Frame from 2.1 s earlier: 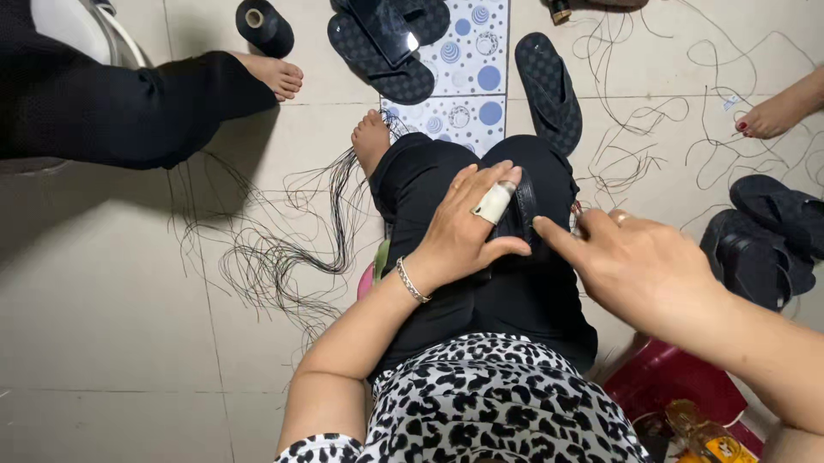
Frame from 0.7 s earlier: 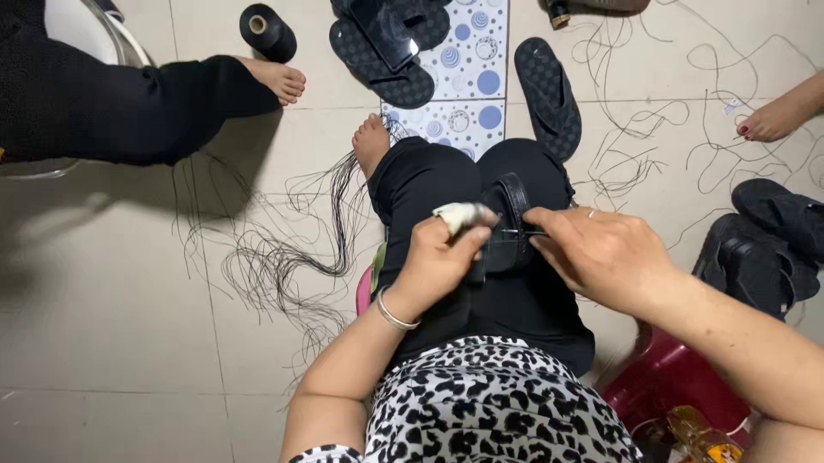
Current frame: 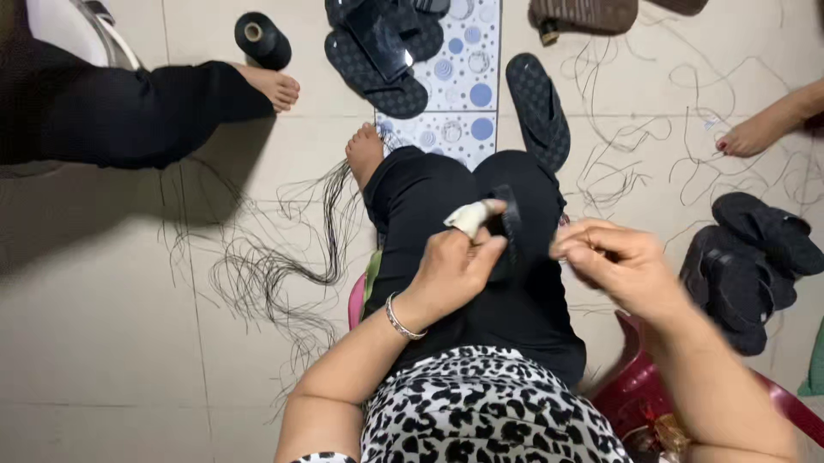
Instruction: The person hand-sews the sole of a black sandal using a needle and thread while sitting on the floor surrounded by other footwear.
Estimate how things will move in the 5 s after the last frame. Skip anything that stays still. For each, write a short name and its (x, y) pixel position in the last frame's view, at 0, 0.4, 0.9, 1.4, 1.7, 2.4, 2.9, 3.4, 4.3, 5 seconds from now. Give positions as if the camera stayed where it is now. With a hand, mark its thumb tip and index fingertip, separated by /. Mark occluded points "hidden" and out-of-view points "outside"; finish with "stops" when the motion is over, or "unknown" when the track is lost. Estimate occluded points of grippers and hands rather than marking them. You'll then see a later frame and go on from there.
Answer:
black sandal with stitched sole: (500, 234) (500, 237) (500, 237) (500, 237) (512, 225) (515, 233) (514, 225) (522, 235) (502, 237) (502, 237)
wooden-handled sewing awl: hidden hidden hidden hidden (602, 258) (583, 247) (541, 242) hidden hidden hidden
black sewing thread strand: (493, 244) (488, 246) (485, 243) (483, 241) (490, 243) (507, 248) hidden hidden (531, 239) (474, 235)
left hand: (502, 241)/(502, 201) (471, 256)/(459, 219) (456, 278)/(459, 284) (331, 167)/(364, 169) (513, 274)/(508, 242) (527, 272)/(509, 196) (505, 248)/(492, 231) (513, 256)/(520, 228) (475, 266)/(481, 259) (330, 165)/(367, 172)
right hand: (573, 253)/(561, 250) (535, 284)/(516, 268) (743, 185)/(677, 169) (570, 207)/(569, 245) (561, 266)/(549, 239) (590, 266)/(544, 242) (541, 252)/(535, 226) (611, 281)/(557, 244) (694, 205)/(696, 188) (570, 228)/(568, 273)

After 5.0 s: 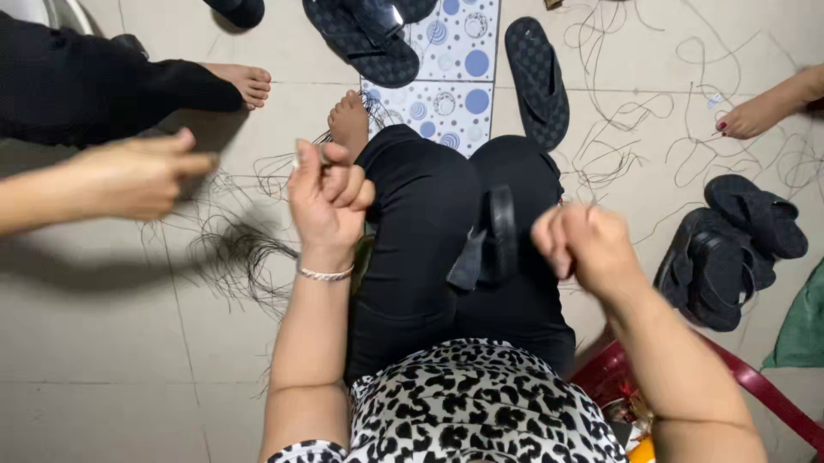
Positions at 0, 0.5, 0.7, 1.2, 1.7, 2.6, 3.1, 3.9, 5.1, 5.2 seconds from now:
black sandal with stitched sole: (489, 238) (489, 238) (489, 238) (507, 220) (487, 219) (505, 187) (495, 203) (472, 228) (446, 228) (446, 228)
wooden-handled sewing awl: hidden hidden (534, 234) (541, 240) (548, 245) (558, 248) (561, 254) (560, 231) (627, 247) (633, 248)
small thread snips: (564, 207) (564, 207) (564, 207) (564, 207) (564, 207) (561, 198) (569, 147) (382, 116) hidden hidden
black sewing thread strand: (463, 227) (426, 222) (468, 235) hidden hidden hidden hidden hidden hidden hidden
left hand: (305, 149)/(347, 158) (285, 186)/(298, 205) (294, 199)/(278, 195) (525, 259)/(510, 183) (496, 263)/(469, 190) (506, 253)/(478, 175) (505, 269)/(475, 184) (474, 234)/(458, 230) (446, 199)/(447, 184) (452, 201)/(447, 176)
right hand: (566, 227)/(561, 272) (595, 246)/(574, 200) (569, 258)/(535, 226) (602, 256)/(546, 226) (646, 157)/(633, 137) (555, 208)/(569, 211) (570, 147)/(562, 140) (612, 134)/(604, 99) (643, 304)/(649, 319) (592, 251)/(599, 258)

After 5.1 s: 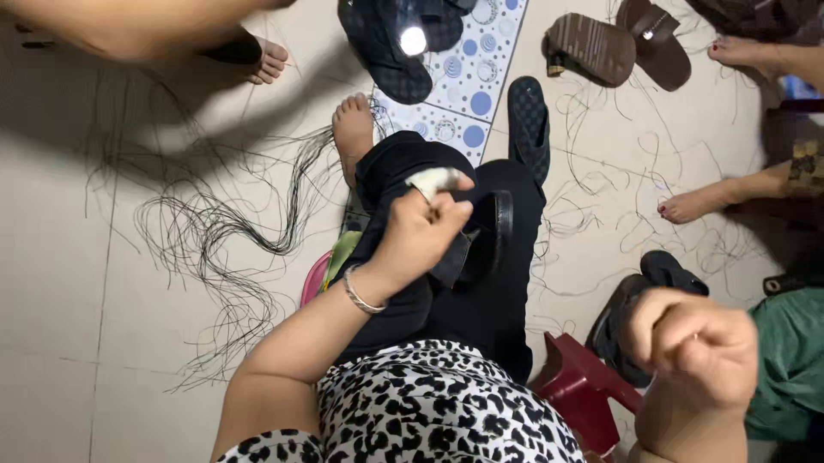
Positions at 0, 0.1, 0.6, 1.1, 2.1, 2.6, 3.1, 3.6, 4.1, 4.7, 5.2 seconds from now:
black sandal with stitched sole: (482, 239) (482, 239) (482, 239) (482, 239) (482, 239) (504, 212) (507, 228) (524, 235) (499, 249) stops
wooden-handled sewing awl: (630, 281) (635, 283) hidden hidden hidden hidden (535, 231) hidden hidden hidden hidden
left hand: (469, 207)/(473, 193) (474, 210)/(474, 186) (500, 263)/(505, 235) (466, 249)/(481, 244) (261, 144)/(265, 166) (510, 252)/(501, 176) (519, 250)/(505, 201) (507, 236)/(512, 226) (481, 200)/(497, 189) (496, 224)/(498, 222) (463, 197)/(490, 200)
right hand: (649, 330)/(646, 346) (597, 280)/(601, 287) (504, 267)/(497, 254) (661, 215)/(665, 190) (580, 253)/(569, 208) (576, 260)/(533, 226) (535, 244)/(538, 222) (564, 255)/(548, 225) (561, 256)/(569, 281) (543, 222)/(544, 225) (579, 230)/(577, 206)

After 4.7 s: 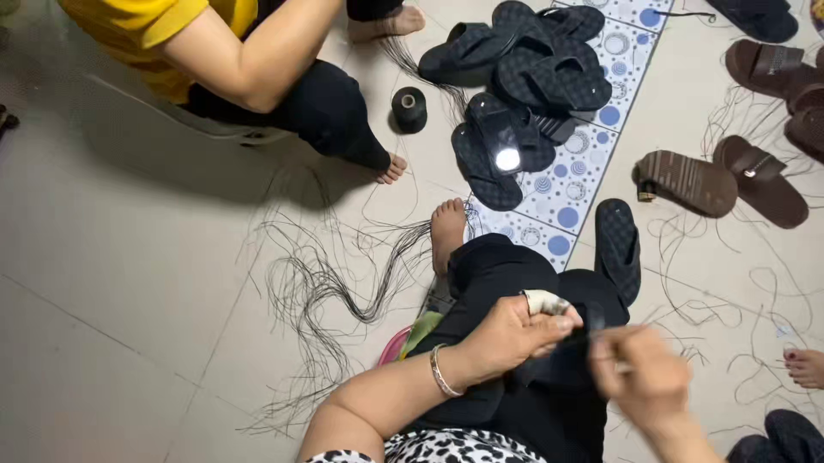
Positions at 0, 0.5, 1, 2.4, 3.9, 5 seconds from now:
wooden-handled sewing awl: hidden hidden hidden (691, 421) (632, 401) hidden
left hand: (568, 326)/(571, 325) (538, 295)/(563, 302) (468, 220)/(492, 237) (396, 275)/(389, 256) (578, 435)/(551, 421) (575, 340)/(580, 325)
right hand: (620, 336)/(621, 339) (661, 351)/(659, 327) (645, 322)/(635, 354) (685, 434)/(688, 392) (632, 410)/(636, 382) outside

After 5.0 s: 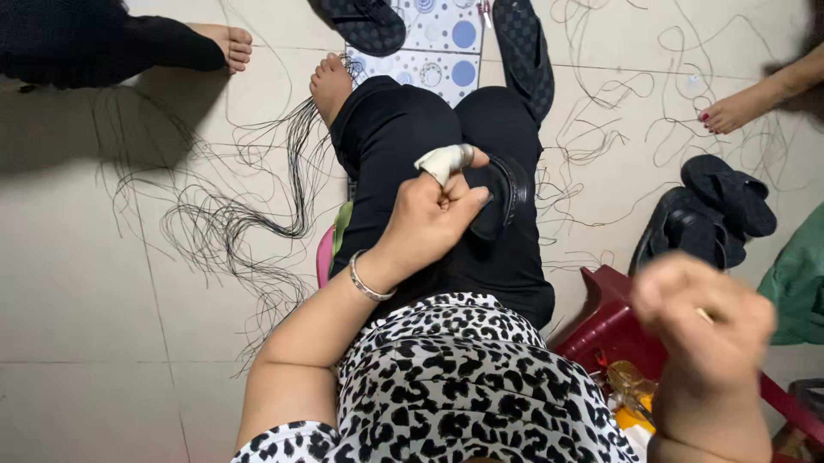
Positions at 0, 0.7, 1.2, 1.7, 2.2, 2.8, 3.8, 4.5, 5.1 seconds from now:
black sandal with stitched sole: (502, 195) (502, 195) (502, 195) (502, 195) (502, 195) (536, 216) (499, 195) (508, 199) (500, 196)
wooden-handled sewing awl: hidden hidden (556, 264) hidden hidden (610, 254) hidden (594, 244) (551, 233)
left hand: (485, 192)/(486, 173) (489, 242)/(498, 224) (426, 204)/(475, 186) (445, 193)/(457, 162) (247, 156)/(226, 157) (544, 256)/(542, 189) (523, 240)/(535, 213) (503, 238)/(484, 271) (501, 258)/(520, 251)
right hand: (655, 312)/(646, 323) (596, 209)/(591, 216) (544, 262)/(541, 227) (600, 227)/(582, 255) (625, 250)/(615, 210) (607, 281)/(565, 233) (651, 280)/(610, 235) (598, 254)/(551, 227) (553, 242)/(555, 227)

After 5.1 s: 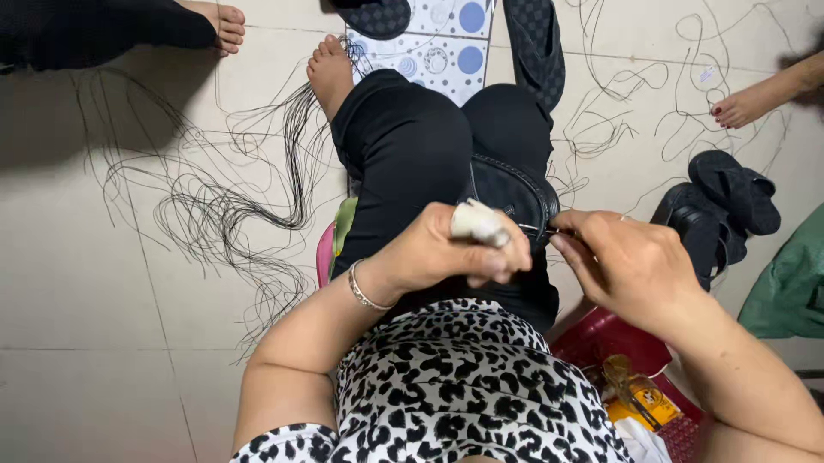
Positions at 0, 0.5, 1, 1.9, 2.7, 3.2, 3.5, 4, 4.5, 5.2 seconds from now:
black sandal with stitched sole: (518, 199) (518, 199) (518, 199) (518, 199) (495, 202) (490, 193) (491, 206) (508, 211) (520, 214) (512, 205)
wooden-handled sewing awl: (556, 231) (651, 252) hidden hidden hidden hidden (639, 240) (556, 250) (558, 244) (547, 246)
left hand: (506, 259)/(525, 252) (511, 219)/(527, 164) (514, 261)/(502, 277) (284, 103)/(338, 106) (308, 172)/(341, 196) (194, 208)/(221, 226) (258, 200)/(235, 196) (516, 267)/(525, 188) (535, 261)/(535, 191) (514, 241)/(517, 229)
right hand: (558, 241)/(560, 225) (618, 266)/(607, 242) (528, 274)/(524, 251) (586, 223)/(576, 267) (509, 214)/(523, 148) (521, 210)/(516, 180) (612, 230)/(650, 173) (566, 271)/(546, 241) (573, 272)/(563, 232) (563, 255)/(558, 233)

